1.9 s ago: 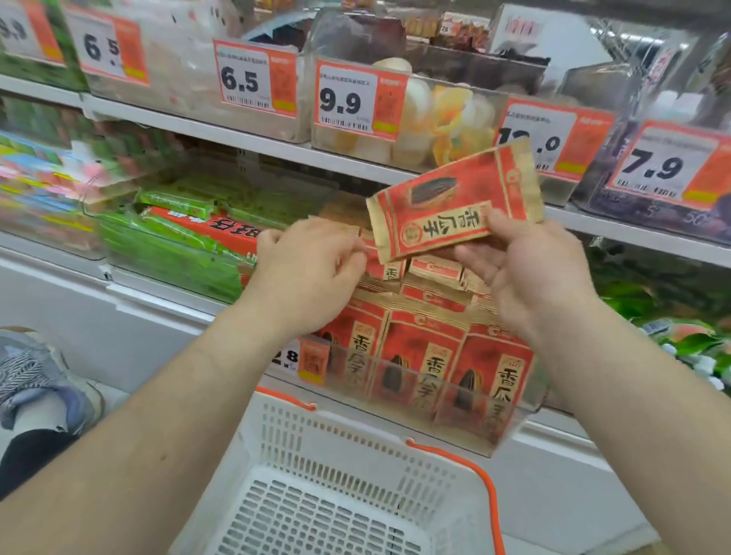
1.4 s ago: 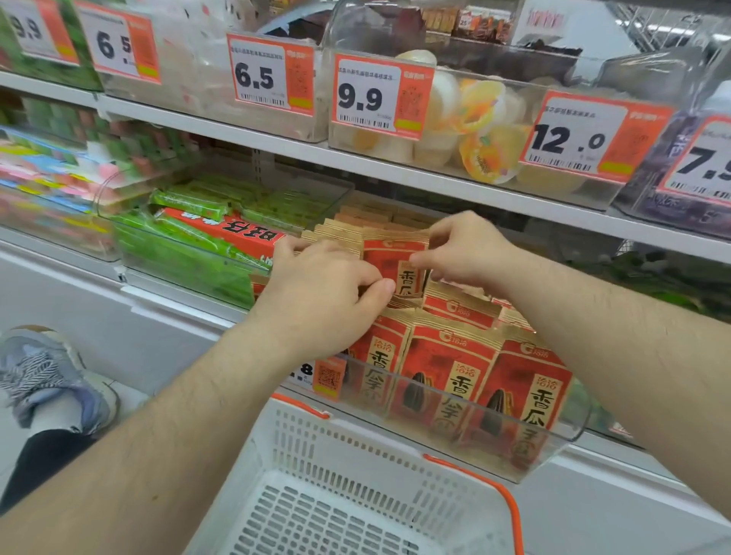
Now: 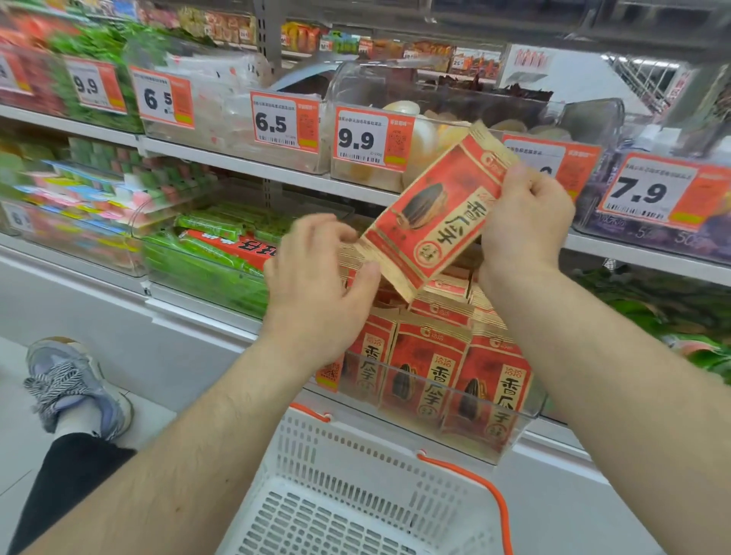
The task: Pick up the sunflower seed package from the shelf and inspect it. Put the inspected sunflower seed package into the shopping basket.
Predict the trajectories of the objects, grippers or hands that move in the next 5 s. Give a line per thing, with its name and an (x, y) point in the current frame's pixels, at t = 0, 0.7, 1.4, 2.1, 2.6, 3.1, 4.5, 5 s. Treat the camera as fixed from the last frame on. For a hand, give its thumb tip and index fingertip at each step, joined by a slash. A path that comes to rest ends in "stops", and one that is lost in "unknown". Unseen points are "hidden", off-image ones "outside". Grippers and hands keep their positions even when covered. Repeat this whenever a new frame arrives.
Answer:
red and tan sunflower seed packet: (440, 212) (380, 460) (379, 484) (366, 467) (354, 454) (360, 455) outside outside
left hand: (374, 254)/(356, 233) (351, 385)/(375, 395) (343, 422)/(356, 426) (327, 410)/(336, 414) (317, 403)/(328, 406) (354, 421)/(340, 434) outside/(329, 549) (311, 537)/(305, 529)
right hand: (520, 161)/(502, 191) (398, 360)/(391, 389) (396, 417)/(398, 461) (379, 460)/(394, 482) (379, 529)/(372, 468) (356, 544)/(346, 441) outside outside

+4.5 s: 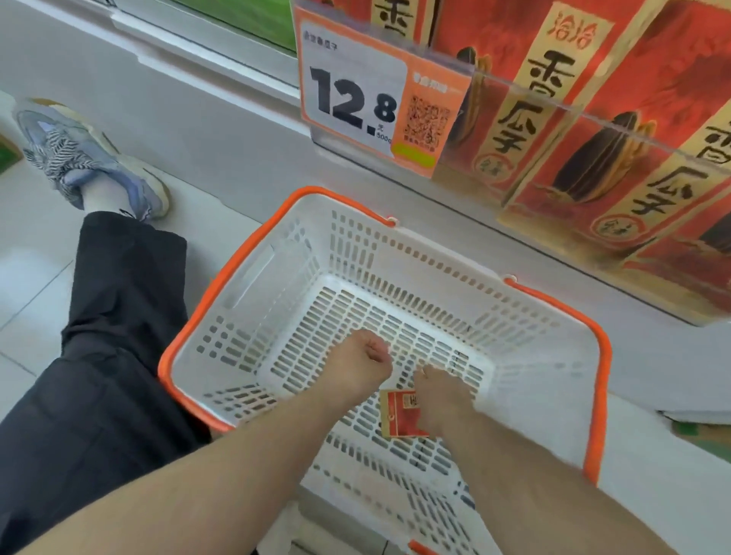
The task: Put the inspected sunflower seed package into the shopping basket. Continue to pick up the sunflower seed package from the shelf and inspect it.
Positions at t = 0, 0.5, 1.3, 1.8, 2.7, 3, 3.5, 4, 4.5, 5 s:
red and tan sunflower seed packet: (409, 413) (406, 400) (473, 406) (472, 392) (464, 396) (435, 346) (431, 333) (460, 356) (474, 377) (458, 370)
left hand: (382, 358)/(386, 353) (368, 343)/(361, 334) (490, 277)/(441, 312) (453, 297)/(423, 325) (436, 297)/(456, 307) (376, 245)/(427, 251) (364, 251)/(412, 243) (391, 250)/(435, 255) (418, 251)/(446, 302) (393, 242)/(420, 280)
right hand: (422, 415)/(419, 380) (426, 382)/(420, 390) (461, 349)/(479, 374) (467, 332)/(524, 337) (475, 371)/(534, 427) (478, 500)/(545, 496) (488, 445)/(527, 480) (448, 410)/(444, 336) (538, 249)/(489, 323) (475, 353)/(469, 385)

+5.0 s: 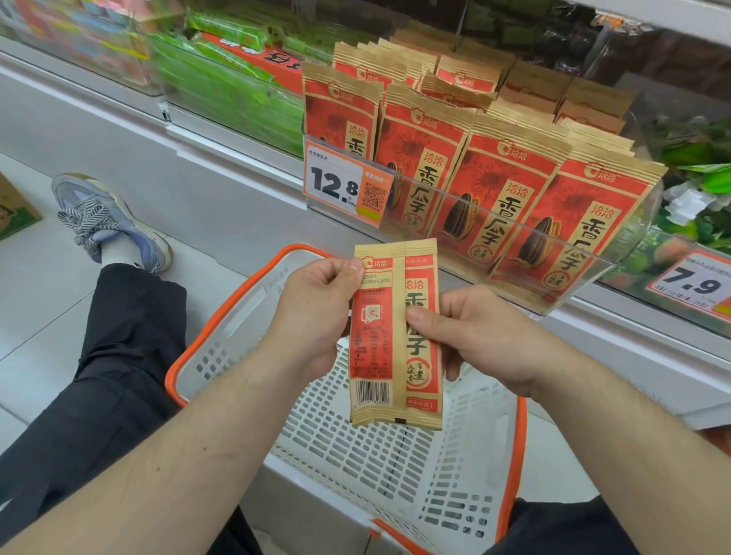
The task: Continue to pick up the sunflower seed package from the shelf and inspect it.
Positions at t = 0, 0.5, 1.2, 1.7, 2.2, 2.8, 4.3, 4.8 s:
red and tan sunflower seed packet: (395, 333) (389, 324) (411, 368) (394, 375) (399, 358) (414, 353) (406, 357) (415, 350)
left hand: (357, 260)/(372, 279) (351, 266)/(364, 283) (418, 327)/(408, 333) (403, 326)/(409, 328) (398, 304)/(414, 309) (419, 315)/(439, 325) (434, 331)/(427, 346) (399, 329)/(422, 331)
right hand: (401, 314)/(403, 346) (398, 381)/(384, 332) (416, 305)/(419, 334) (405, 332)/(410, 340) (409, 355)/(384, 292) (408, 381)/(407, 280) (393, 375)/(402, 302) (432, 318)/(467, 290)

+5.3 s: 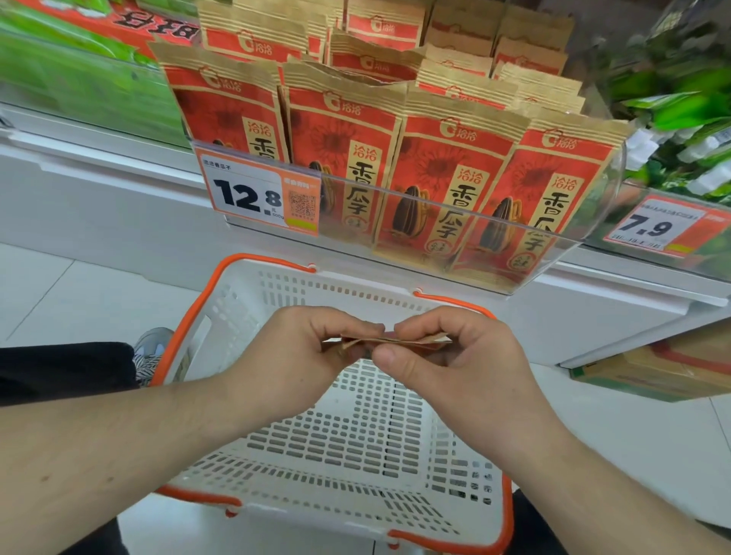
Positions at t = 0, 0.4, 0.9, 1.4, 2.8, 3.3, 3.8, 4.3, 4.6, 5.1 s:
red and tan sunflower seed packet: (391, 343) (377, 341) (394, 294) outside (369, 48) stops
red and tan sunflower seed packet: (372, 62) (372, 62) (372, 62) hidden (367, 33) outside outside (423, 225) (410, 315) (396, 318)
left hand: (362, 350)/(388, 335) (352, 342)/(379, 328) (375, 275)/(390, 263) outside (365, 47)/(346, 60) (362, 33)/(349, 18) outside (396, 148)/(411, 157) (393, 236)/(399, 245) (377, 248)/(388, 256)
right hand: (373, 359)/(386, 344) (389, 332)/(382, 337) (427, 262)/(422, 274) outside (390, 21)/(400, 56) outside outside (487, 77)/(498, 55) (465, 210)/(455, 244) (412, 317)/(406, 296)

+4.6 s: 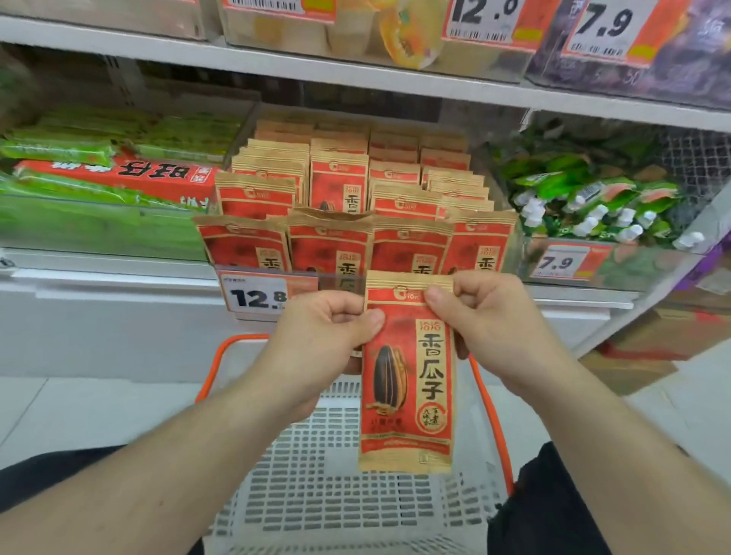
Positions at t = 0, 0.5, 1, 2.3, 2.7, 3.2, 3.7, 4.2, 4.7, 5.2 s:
red and tan sunflower seed packet: (408, 371) (397, 375) (404, 381) (412, 391) (408, 383) (408, 384) (405, 387) (396, 381) (388, 387) (390, 399)
left hand: (382, 314)/(388, 321) (369, 322)/(378, 327) (406, 342)/(373, 332) (397, 342)/(408, 352) (400, 336)/(417, 344) (391, 346)/(412, 340) (380, 344)/(398, 343) (370, 342)/(387, 342) (413, 343)/(371, 347) (414, 346)/(380, 353)
right hand: (427, 287)/(426, 311) (408, 372)/(398, 355) (392, 400)/(398, 358) (426, 452)/(376, 333) (394, 406)/(401, 310) (366, 389)/(435, 285) (418, 339)/(412, 343) (412, 424)/(391, 340) (384, 434)/(374, 335) (407, 344)/(391, 364)

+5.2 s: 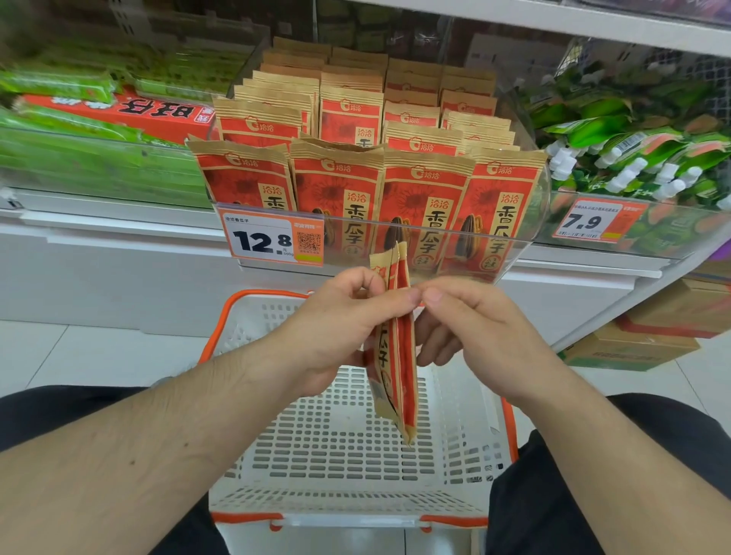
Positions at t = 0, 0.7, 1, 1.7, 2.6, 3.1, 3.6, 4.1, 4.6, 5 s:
red and tan sunflower seed packet: (394, 341) (402, 349) (402, 349) (415, 322) (407, 291) outside (343, 90) (345, 107) (344, 106) (342, 56)
red and tan sunflower seed packet: hidden hidden hidden hidden hidden hidden hidden hidden (353, 137) (341, 110)
left hand: (423, 292)/(387, 298) (409, 293)/(409, 298) (403, 291)/(406, 299) (429, 344)/(413, 343) (402, 229)/(389, 244) (340, 113)/(342, 124) (346, 157)/(339, 149) (348, 156)/(342, 148) (347, 156)/(344, 138) (347, 146)/(346, 131)
right hand: (416, 289)/(397, 310) (408, 339)/(398, 319) (407, 372)/(384, 305) (428, 307)/(412, 288) (417, 276)/(412, 256) (491, 0)/(474, 19) (360, 79)/(362, 66) (366, 75)/(365, 68) (356, 118)/(374, 123) (358, 94)/(371, 98)

